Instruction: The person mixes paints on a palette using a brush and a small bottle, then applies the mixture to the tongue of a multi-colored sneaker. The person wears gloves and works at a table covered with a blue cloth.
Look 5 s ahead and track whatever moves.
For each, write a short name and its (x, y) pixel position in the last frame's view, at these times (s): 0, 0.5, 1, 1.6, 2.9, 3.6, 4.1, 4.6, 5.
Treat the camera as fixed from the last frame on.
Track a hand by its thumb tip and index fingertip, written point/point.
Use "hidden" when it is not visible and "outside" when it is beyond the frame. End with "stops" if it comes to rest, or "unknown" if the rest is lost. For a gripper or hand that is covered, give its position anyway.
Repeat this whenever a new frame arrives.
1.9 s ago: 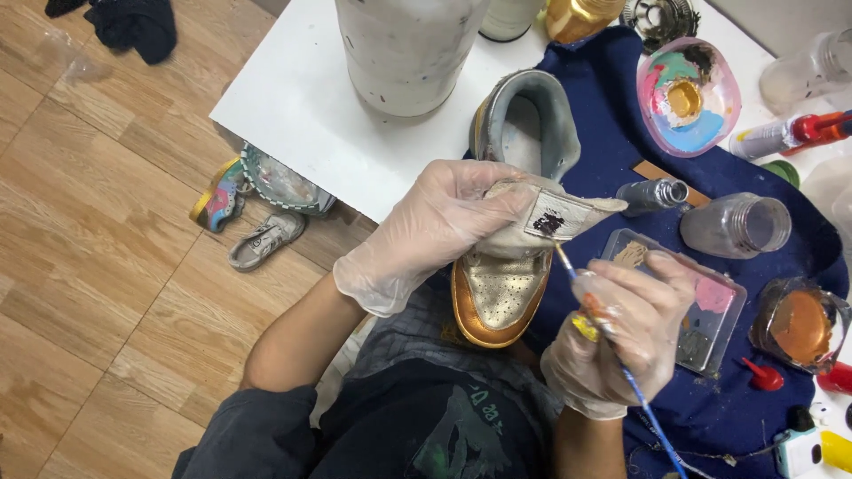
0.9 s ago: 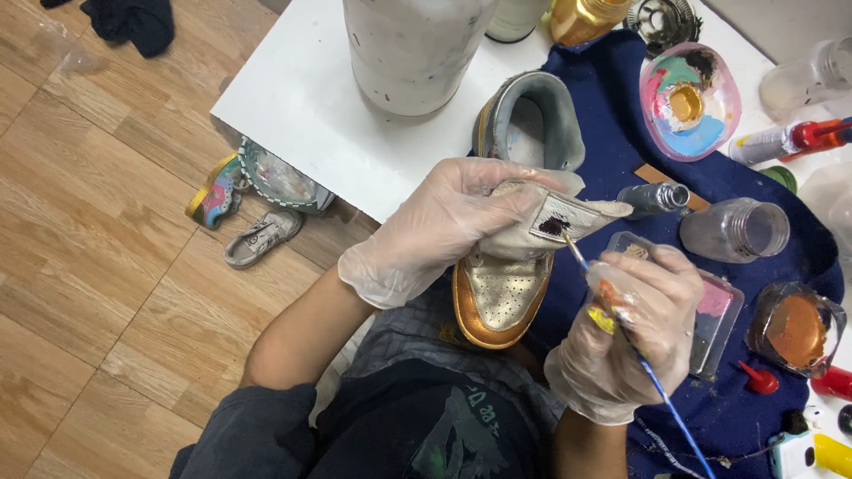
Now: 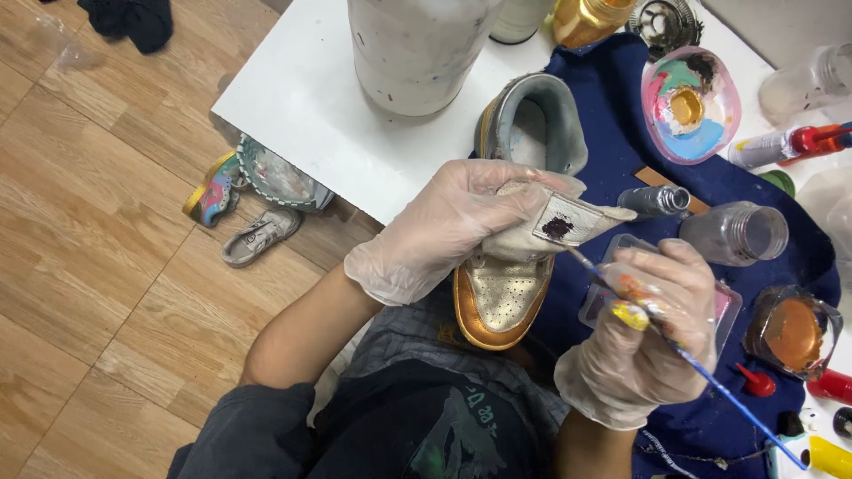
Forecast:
blue-handled paintbrush: (683, 354) (684, 355) (686, 362) (658, 355) (693, 360) (724, 335) (659, 350) (646, 353) (671, 357)
left hand: (549, 198)/(573, 193) (549, 198)/(575, 195) (545, 201)/(573, 199) (542, 197)/(567, 192) (545, 202)/(574, 194) (546, 187)/(508, 202) (545, 181)/(492, 195) (528, 201)/(490, 200) (528, 205)/(503, 209)
right hand: (626, 312)/(643, 305) (635, 311)/(647, 304) (638, 322)/(652, 309) (623, 316)/(638, 309) (664, 319)/(680, 319) (697, 313)/(717, 307) (616, 311)/(635, 298) (601, 309)/(616, 298) (621, 314)/(638, 306)

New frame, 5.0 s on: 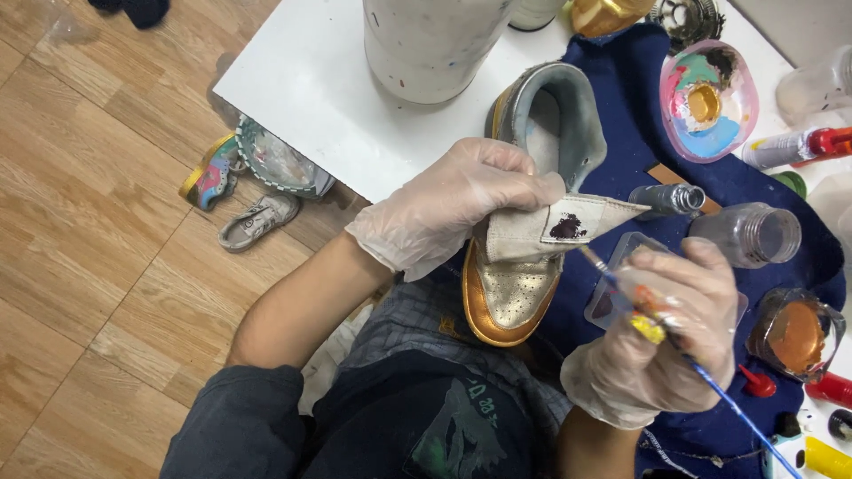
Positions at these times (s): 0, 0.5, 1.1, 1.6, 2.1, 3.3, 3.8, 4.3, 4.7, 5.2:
blue-handled paintbrush: (692, 363) (814, 445) (727, 428) (747, 354) (750, 373) hidden hidden hidden (756, 378) (735, 344)
gold and orange multi-colored sneaker: (531, 209) (528, 209) (524, 200) (524, 200) (524, 200) (538, 206) (561, 211) (551, 210) (545, 204) (546, 202)
left hand: (543, 201)/(518, 204) (552, 196)/(528, 211) (482, 165)/(489, 174) (368, 202)/(371, 195) (364, 219)/(370, 213) (523, 169)/(520, 181) (565, 202)/(548, 234) (554, 182)/(577, 175) (539, 189)/(555, 185) (546, 173)/(545, 159)
right hand: (641, 318)/(658, 309) (798, 418)/(817, 429) (731, 387)/(719, 407) (765, 365)/(747, 326) (753, 397)/(750, 343) unknown

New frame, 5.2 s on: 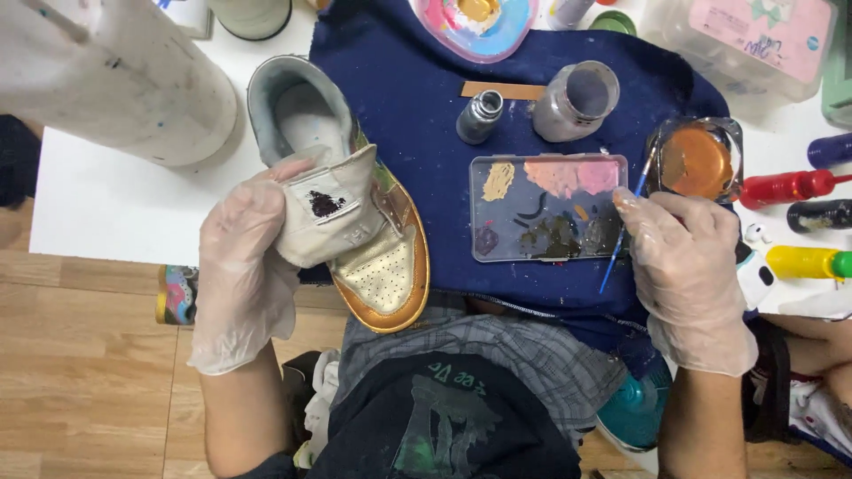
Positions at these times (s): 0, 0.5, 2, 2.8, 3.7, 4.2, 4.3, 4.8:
blue-handled paintbrush: (628, 216) (623, 212) (627, 220) (730, 80) (672, 62) (615, 192) (541, 226) (512, 226)
left hand: (274, 191)/(306, 165) (276, 187)/(308, 168) (278, 192)/(312, 169) (283, 197)/(312, 182) (291, 195)/(316, 181) (279, 206)/(326, 182) (287, 205)/(328, 186) (288, 201)/(338, 190)
right hand: (646, 224)/(619, 192) (642, 216)/(612, 195) (642, 202)/(625, 209) (725, 62)/(770, 58) (647, 44)/(658, 51) (694, 195)/(681, 172) (605, 222)/(593, 216) (529, 235)/(549, 209)

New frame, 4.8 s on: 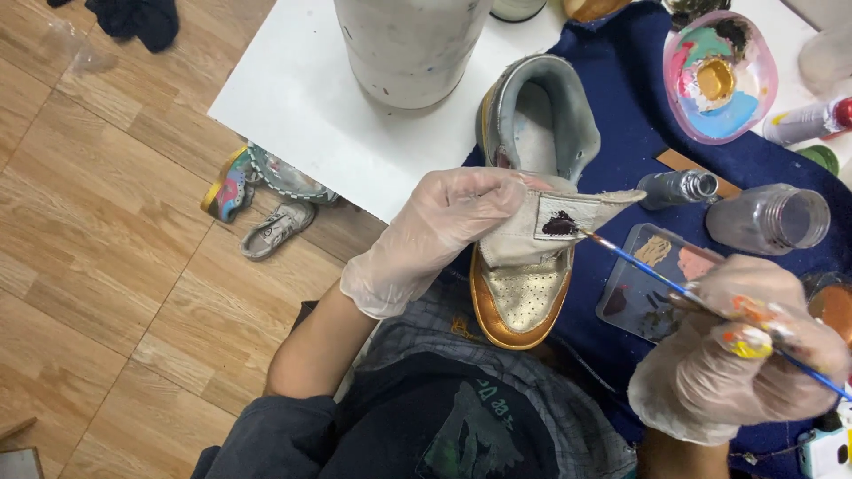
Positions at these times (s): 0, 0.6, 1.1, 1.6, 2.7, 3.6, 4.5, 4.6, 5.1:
blue-handled paintbrush: (719, 314) (699, 335) (704, 341) (715, 334) (686, 344) (654, 364) (654, 355) (653, 364) (650, 363)
right hand: (745, 333)/(773, 318) (717, 350)/(741, 334) (720, 351)/(741, 341) (724, 365)/(752, 348) (676, 365)/(677, 332) (650, 390)/(651, 344) (642, 396)/(655, 348) (649, 388)/(649, 350) (650, 394)/(650, 352)

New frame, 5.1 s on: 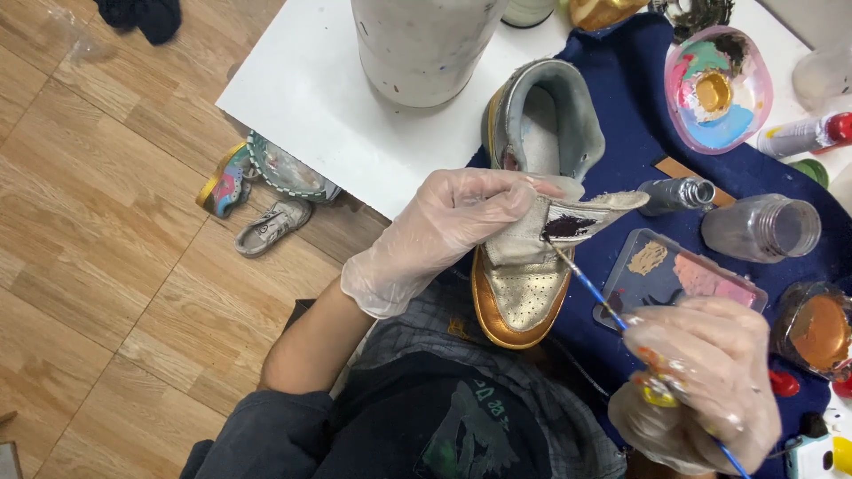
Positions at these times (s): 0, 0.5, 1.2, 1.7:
blue-handled paintbrush: (651, 361) (677, 362) (676, 359) (667, 363)
right hand: (651, 390)/(650, 351) (655, 406)/(651, 351) (653, 406)/(660, 349) (649, 383)/(656, 355)

